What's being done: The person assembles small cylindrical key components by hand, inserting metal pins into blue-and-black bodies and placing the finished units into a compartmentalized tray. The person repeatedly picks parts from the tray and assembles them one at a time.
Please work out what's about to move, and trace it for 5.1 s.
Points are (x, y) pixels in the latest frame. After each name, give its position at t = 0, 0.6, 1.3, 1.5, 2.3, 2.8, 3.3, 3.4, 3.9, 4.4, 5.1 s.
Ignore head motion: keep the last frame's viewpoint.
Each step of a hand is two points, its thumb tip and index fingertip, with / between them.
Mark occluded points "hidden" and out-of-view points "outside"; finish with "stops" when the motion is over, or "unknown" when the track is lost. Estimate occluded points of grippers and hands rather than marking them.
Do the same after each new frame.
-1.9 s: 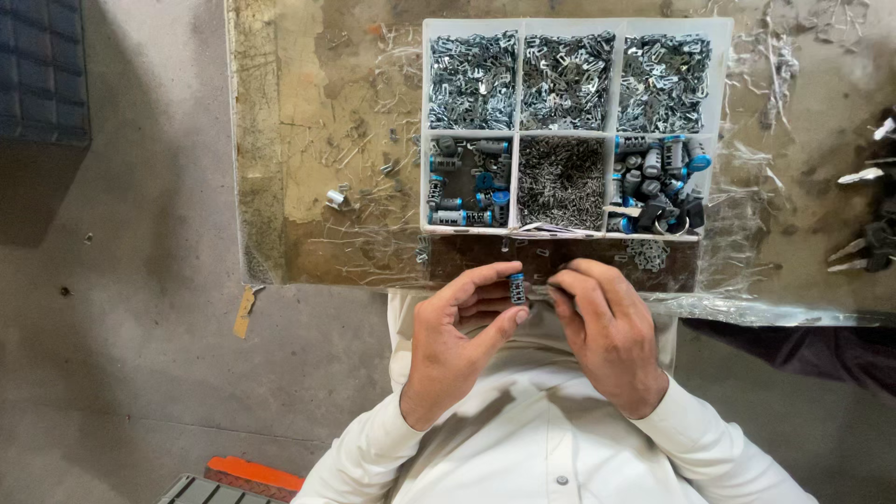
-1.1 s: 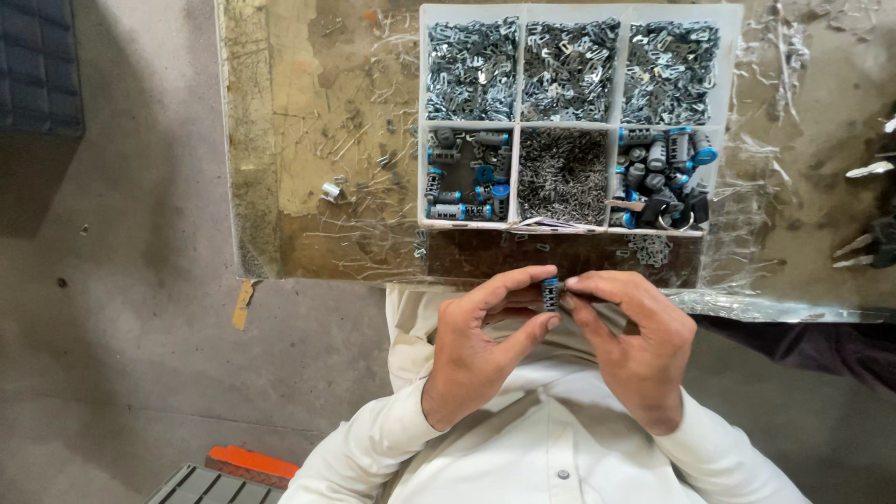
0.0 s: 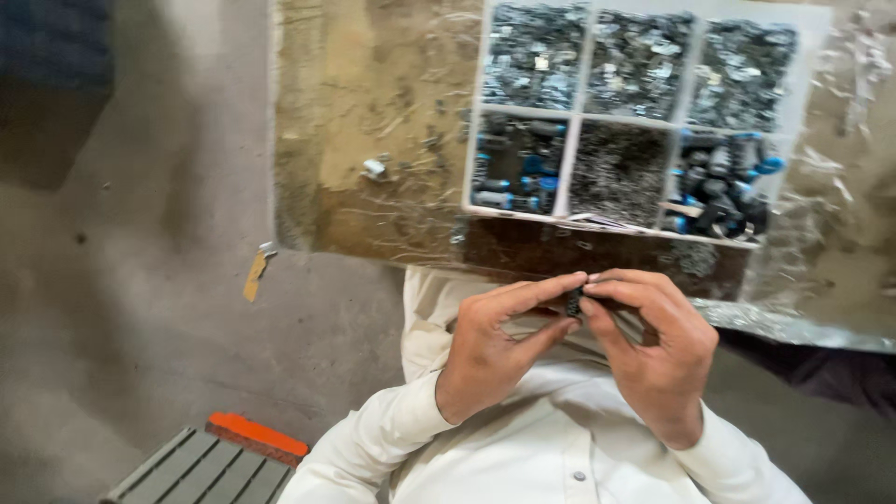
gray lock cylinder with blue cap: (573, 301) (465, 278) (560, 288) (567, 291) (559, 287) (590, 297) (595, 303) (593, 302) (599, 303) (602, 302) (546, 281)
left hand: (570, 329)/(579, 274) (473, 302)/(460, 254) (563, 316)/(560, 263) (568, 318)/(568, 264) (564, 316)/(560, 262) (589, 326)/(592, 271) (591, 330)/(597, 274) (590, 330)/(597, 273) (597, 332)/(601, 278) (600, 331)/(602, 276) (550, 309)/(547, 257)
right hand: (586, 301)/(597, 284) (508, 293)/(498, 266) (577, 294)/(586, 276) (584, 295)/(593, 283) (600, 289)/(608, 275) (614, 302)/(624, 285) (610, 313)/(612, 291) (625, 312)/(628, 289) (654, 298)/(667, 282) (620, 312)/(628, 293) (584, 275)/(578, 245)

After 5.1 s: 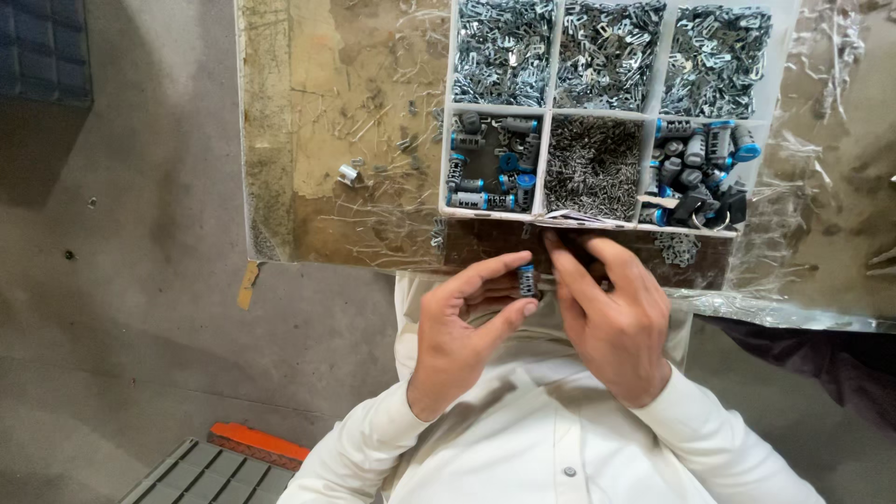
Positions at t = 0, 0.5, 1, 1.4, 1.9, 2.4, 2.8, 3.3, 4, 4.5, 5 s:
gray lock cylinder with blue cap: (526, 280) (551, 291) (563, 294) (537, 291) (440, 277) (483, 278) (528, 285) (542, 288) (559, 315) (571, 320) hidden
bunch of black-headed keys: (692, 210) (692, 210) (692, 210) (692, 210) (692, 210) (692, 210) (692, 210) (692, 210) (692, 210) (642, 310) (584, 365)
left hand: (531, 308)/(526, 256) (553, 320)/(550, 267) (563, 322)/(565, 267) (539, 319)/(535, 265) (450, 301)/(433, 255) (491, 306)/(480, 256) (532, 313)/(524, 259) (545, 317)/(540, 260) (554, 333)/(557, 300) (564, 337)/(570, 307) (547, 319)/(529, 261)
right hand: (564, 272)/(556, 243) (572, 296)/(581, 281) (577, 312)/(584, 296) (571, 302)/(563, 273) (479, 262)/(445, 216) (512, 287)/(512, 268) (552, 300)/(557, 283) (566, 302)/(562, 276) (685, 238)/(708, 208) (647, 305)/(640, 284) (560, 371)/(550, 341)

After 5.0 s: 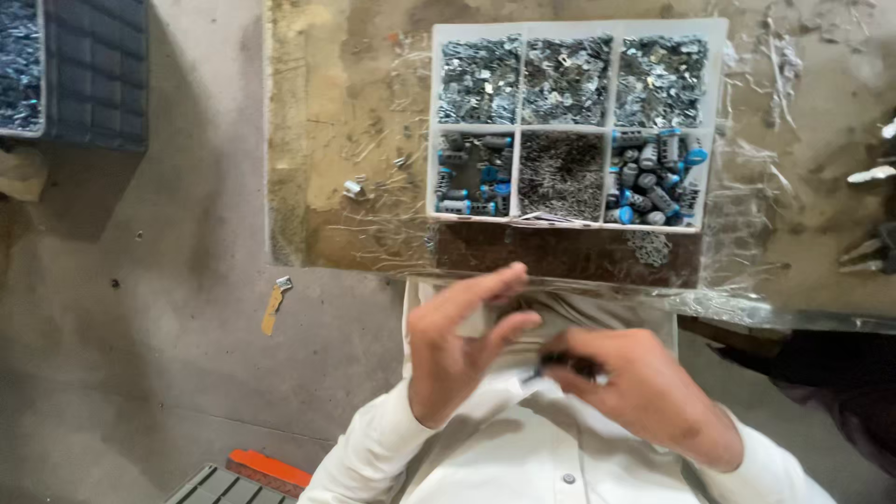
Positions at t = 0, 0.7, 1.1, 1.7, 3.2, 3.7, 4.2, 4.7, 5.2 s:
gray lock cylinder with blue cap: (452, 157) (527, 212) (574, 247) (580, 253) (579, 178) stops
bunch of black-headed keys: (574, 367) (572, 279) hidden hidden hidden hidden hidden hidden hidden
left hand: (533, 318)/(515, 265) (458, 170)/(462, 171) (561, 262)/(555, 233) (567, 297)/(567, 234) (576, 201)/(573, 149) stops
right hand: (552, 374)/(542, 346) (576, 293)/(574, 264) (594, 268)/(594, 236) (599, 257)/(598, 235) (600, 189)/(607, 171) (595, 183)/(602, 171) (597, 178)/(604, 172) (588, 185)/(601, 172) (587, 187)/(597, 175)

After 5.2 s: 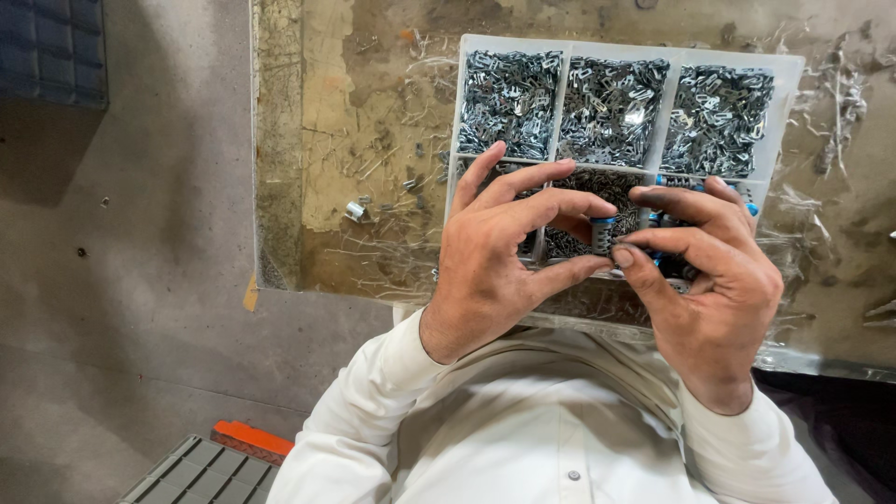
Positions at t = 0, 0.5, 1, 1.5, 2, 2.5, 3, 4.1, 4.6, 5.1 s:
right hand: (614, 245)/(627, 232) (618, 243)/(627, 232) (634, 242)/(632, 236) (632, 241)/(630, 236) (623, 239)/(632, 232) (613, 243)/(628, 229) (608, 242)/(625, 226) (610, 244)/(625, 238) (606, 242)/(617, 217) (619, 244)/(628, 224)

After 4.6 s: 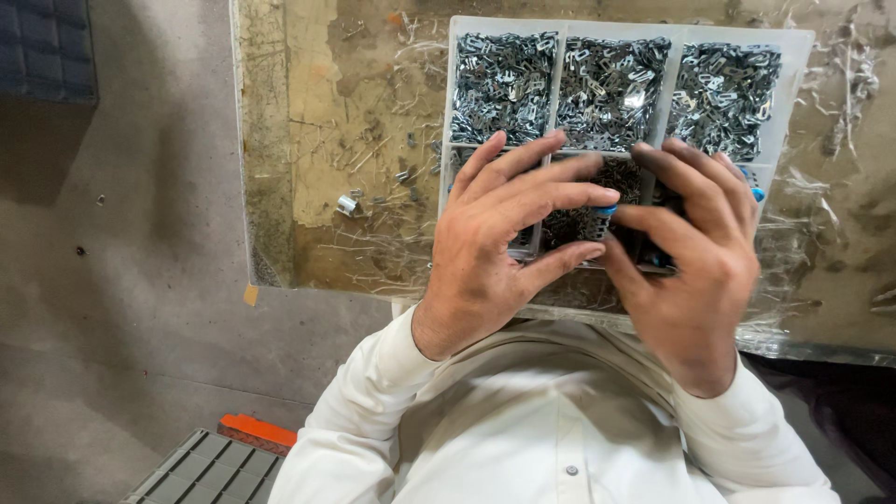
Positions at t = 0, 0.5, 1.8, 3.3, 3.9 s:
left hand: (599, 249)/(608, 190) (593, 249)/(607, 190) (594, 254)/(610, 194) (602, 267)/(615, 208) (587, 259)/(590, 193)
right hand: (605, 233)/(617, 206) (619, 235)/(628, 215) (621, 234)/(633, 213) (622, 240)/(635, 224) (640, 252)/(643, 232)

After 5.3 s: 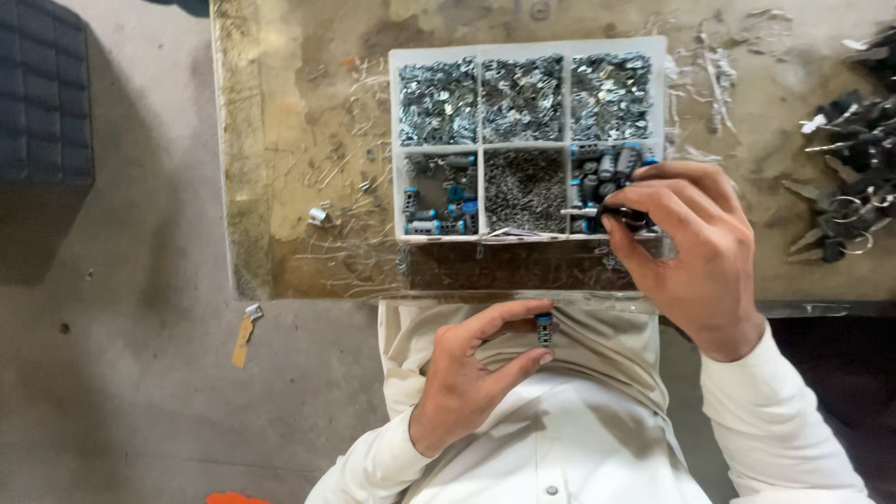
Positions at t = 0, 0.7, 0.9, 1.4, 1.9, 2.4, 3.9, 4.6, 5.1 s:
gray lock cylinder with blue cap: (543, 329) (475, 313) (406, 303) (419, 307) (500, 307) (513, 314) (550, 319) (544, 319) (519, 319)
left hand: (548, 358)/(543, 306) (478, 335)/(470, 293) (414, 323)/(397, 287) (428, 328)/(412, 289) (505, 335)/(497, 288) (515, 340)/(509, 289) (552, 345)/(549, 300) (547, 345)/(542, 295) (522, 348)/(516, 297)
right hand: (610, 215)/(615, 194) (505, 318)/(492, 291) (443, 311)/(412, 270) (450, 315)/(441, 298) (523, 314)/(524, 293) (525, 317)/(532, 301) (589, 304)/(597, 285) (571, 328)/(577, 313) (543, 319)/(539, 300)

